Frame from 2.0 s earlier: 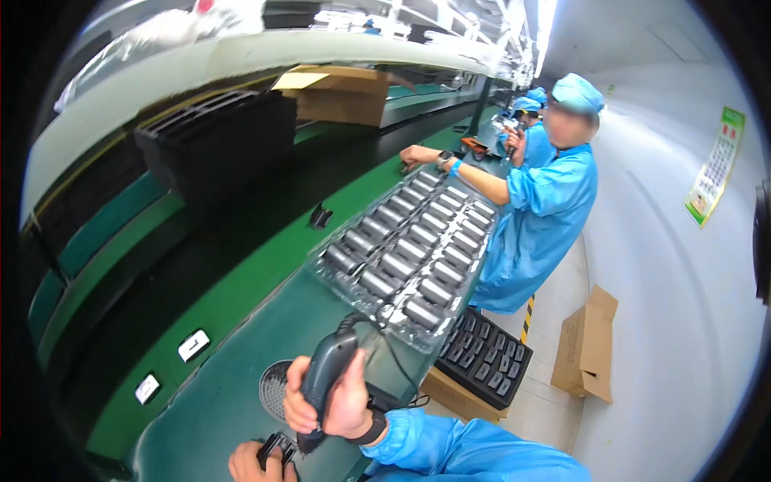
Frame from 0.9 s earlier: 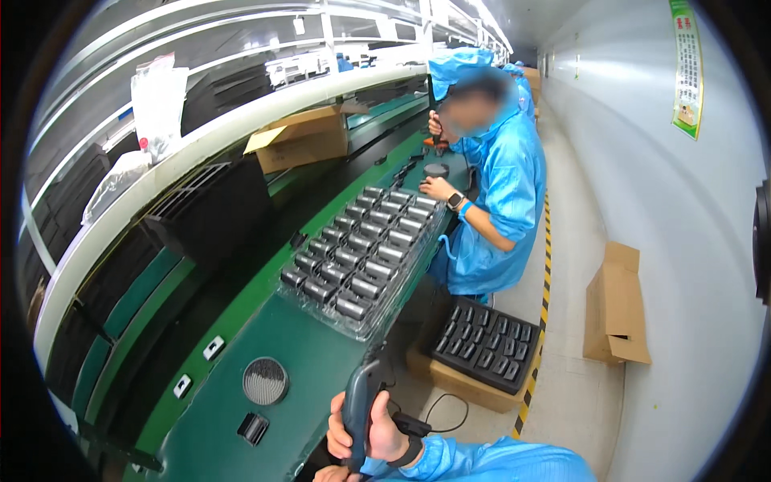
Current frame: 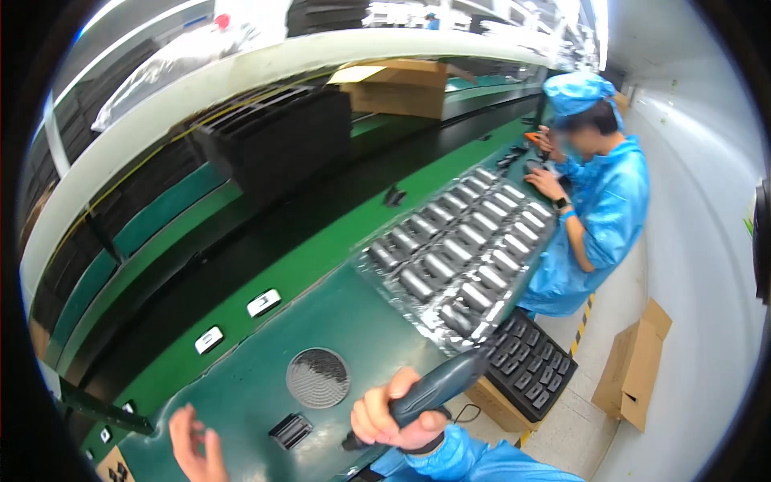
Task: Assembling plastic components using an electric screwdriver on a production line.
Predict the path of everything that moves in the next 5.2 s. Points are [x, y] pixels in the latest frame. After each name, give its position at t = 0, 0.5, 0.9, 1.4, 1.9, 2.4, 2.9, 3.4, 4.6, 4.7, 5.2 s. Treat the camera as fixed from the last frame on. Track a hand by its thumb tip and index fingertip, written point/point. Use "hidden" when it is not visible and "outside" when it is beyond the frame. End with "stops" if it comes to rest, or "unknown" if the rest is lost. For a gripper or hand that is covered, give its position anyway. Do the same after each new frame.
dark grey electric screwdriver: [424, 393] [232, 367] [241, 360] [249, 373] [264, 366] [259, 363] [247, 378] [223, 419] [212, 426] [211, 424] [245, 395]
black and silver plastic housing: [210, 340] [210, 340] [186, 348] [217, 424] [226, 430] stops
left hand: [210, 434]/[197, 415] [180, 353]/[174, 350] [173, 351]/[168, 348] [212, 427]/[202, 409] [266, 427]/[263, 404] [261, 420]/[248, 395] [255, 427]/[244, 406] [253, 439]/[243, 418] stops
right hand: [439, 422]/[401, 396] [237, 384]/[235, 352] [253, 374]/[237, 338] [255, 399]/[246, 370] [275, 391]/[255, 354] [262, 379]/[255, 353] [244, 394]/[244, 368] [214, 429]/[220, 413] [208, 444]/[210, 421] [208, 443]/[210, 419] [243, 411]/[234, 380]

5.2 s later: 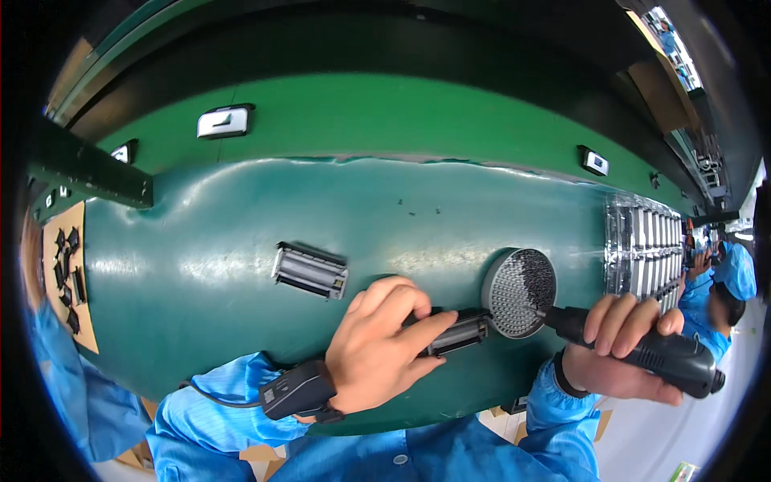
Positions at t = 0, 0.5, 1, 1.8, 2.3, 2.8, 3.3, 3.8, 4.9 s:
dark grey electric screwdriver: [636, 345] [639, 300] [629, 293] [617, 301] [612, 301] [600, 345] [473, 380] [473, 378] [477, 411]
black and silver plastic housing: [448, 334] [479, 315] [486, 305] [490, 294] [481, 300] [449, 315] [415, 318] [415, 320] [414, 327]
left hand: [429, 364]/[451, 322] [457, 346]/[473, 293] [464, 335]/[474, 286] [468, 325]/[495, 279] [461, 332]/[473, 282] [429, 344]/[441, 304] [397, 345]/[411, 309] [398, 345]/[411, 311] [398, 352]/[410, 316]
right hand: [676, 406]/[670, 320] [686, 324]/[662, 271] [679, 310]/[657, 267] [644, 347]/[634, 288] [644, 343]/[624, 282] [634, 411]/[629, 321] [506, 453]/[483, 367] [522, 467]/[480, 360] outside/[494, 398]

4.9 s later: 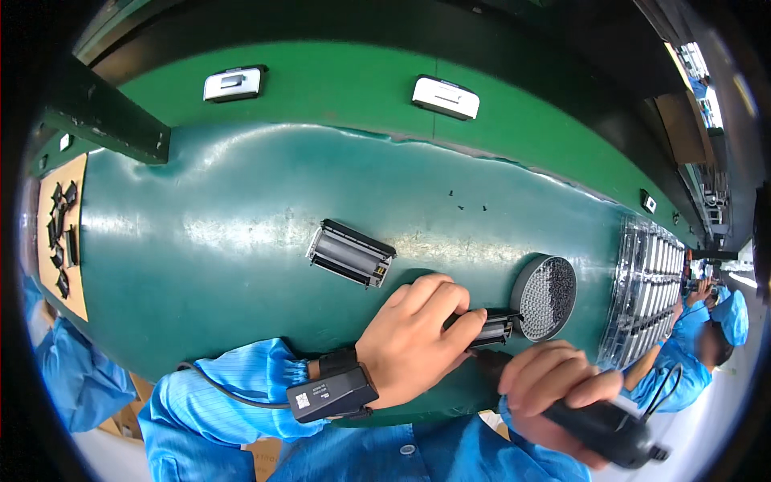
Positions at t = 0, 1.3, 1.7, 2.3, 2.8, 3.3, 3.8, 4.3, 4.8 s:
dark grey electric screwdriver: [572, 410] [590, 345] [578, 340] [566, 367] [554, 325] [553, 308] [548, 298] [633, 345] [600, 403]
black and silver plastic housing: [482, 328] [505, 308] [500, 311] [486, 320] [485, 295] [488, 287] [485, 282] [507, 309] [542, 377]
left hand: [457, 352]/[482, 317] [497, 326]/[512, 314] [492, 323]/[498, 317] [479, 337]/[474, 332] [482, 309]/[473, 307] [489, 296]/[480, 294] [481, 293]/[473, 288] [495, 328]/[518, 312] [516, 412]/[554, 383]
right hand: [593, 473]/[593, 397] [603, 383]/[615, 374] [588, 377]/[601, 367] [587, 405]/[575, 382] [565, 341]/[560, 348] [580, 321]/[574, 329] [574, 306]/[563, 315] [657, 351]/[646, 349] [631, 400]/[610, 400]

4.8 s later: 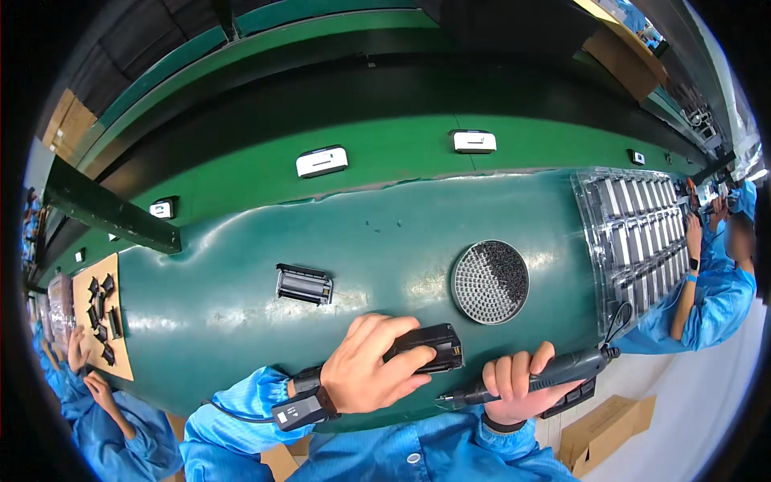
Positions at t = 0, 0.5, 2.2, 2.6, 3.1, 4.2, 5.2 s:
dark grey electric screwdriver: [536, 377] [534, 381] [562, 383] [486, 355] [454, 333] [433, 329] [524, 353]
black and silver plastic housing: [425, 349] [397, 362] [431, 337] [423, 337] [417, 331] [413, 332] [425, 331]
left hand: [419, 382]/[427, 351] [361, 365]/[409, 359] [416, 356]/[429, 335] [415, 347]/[415, 338] [413, 343]/[402, 346] [405, 347]/[394, 348] [415, 344]/[415, 336]
right hand: [589, 371]/[539, 372] [590, 374]/[537, 370] [602, 376]/[582, 377] [500, 376]/[495, 366] [472, 343]/[467, 342] [434, 350]/[436, 347] [563, 366]/[549, 355]

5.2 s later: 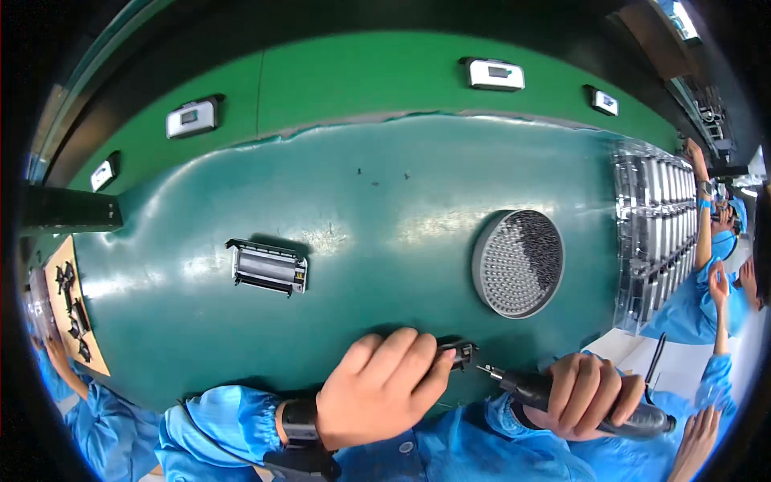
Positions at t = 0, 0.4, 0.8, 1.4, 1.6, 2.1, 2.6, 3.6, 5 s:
dark grey electric screwdriver: [581, 401] [583, 416] [570, 411] [551, 423] [555, 419] [612, 395] [632, 392] [653, 382] [608, 385]
black and silver plastic housing: [443, 355] [438, 381] [425, 400] [418, 423] [421, 420] outside hidden hidden outside
left hand: [429, 373]/[430, 365] [402, 412]/[439, 422] [392, 415]/[394, 421] [368, 450]/[377, 466] [372, 448]/[381, 464] [429, 432]/[464, 434] [465, 469]/[541, 441] [517, 469]/[527, 439] unknown
right hand: [623, 425]/[612, 412] [632, 425]/[598, 418] [626, 412]/[587, 413] [617, 416]/[575, 424] [620, 411]/[579, 419] [648, 379]/[622, 392] [665, 375]/[643, 384] [684, 362]/[666, 369] [656, 371]/[634, 373]

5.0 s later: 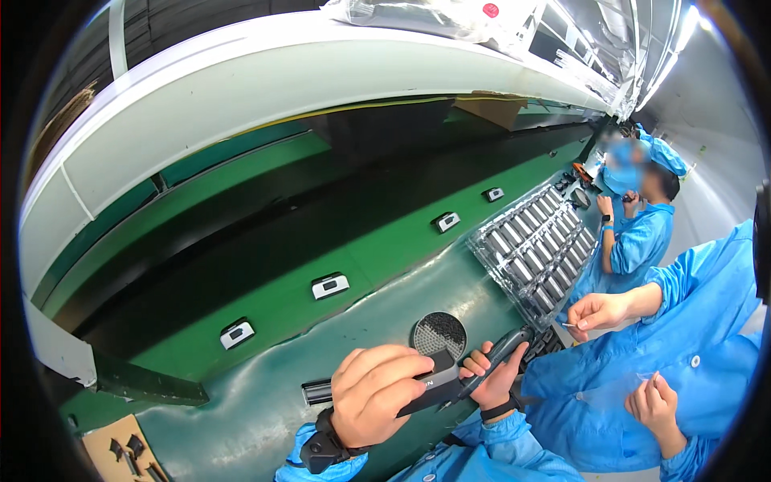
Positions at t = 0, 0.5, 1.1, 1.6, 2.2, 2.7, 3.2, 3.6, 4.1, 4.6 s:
dark grey electric screwdriver: [492, 361] [496, 351] [510, 342] [494, 351] [496, 362] [503, 357] [518, 337] [514, 336] [513, 351] [508, 347]
black and silver plastic housing: [424, 382] [409, 332] [468, 331] [726, 299] stops
left hand: [422, 381]/[412, 384] [419, 335]/[413, 321] [421, 349]/[415, 329] [469, 398]/[454, 390] [460, 401]/[446, 402] [465, 393]/[459, 392] [485, 377]/[481, 376] [485, 375]/[479, 374] [483, 395]/[473, 391] [437, 378]/[431, 375]
right hand: [527, 343]/[491, 351] [532, 332]/[498, 339] [540, 325]/[510, 331] [530, 331]/[497, 336] [535, 341]/[503, 345] [539, 336]/[511, 340] [546, 323]/[521, 324] [545, 323]/[518, 324] [545, 333]/[517, 336] [543, 331]/[515, 333]

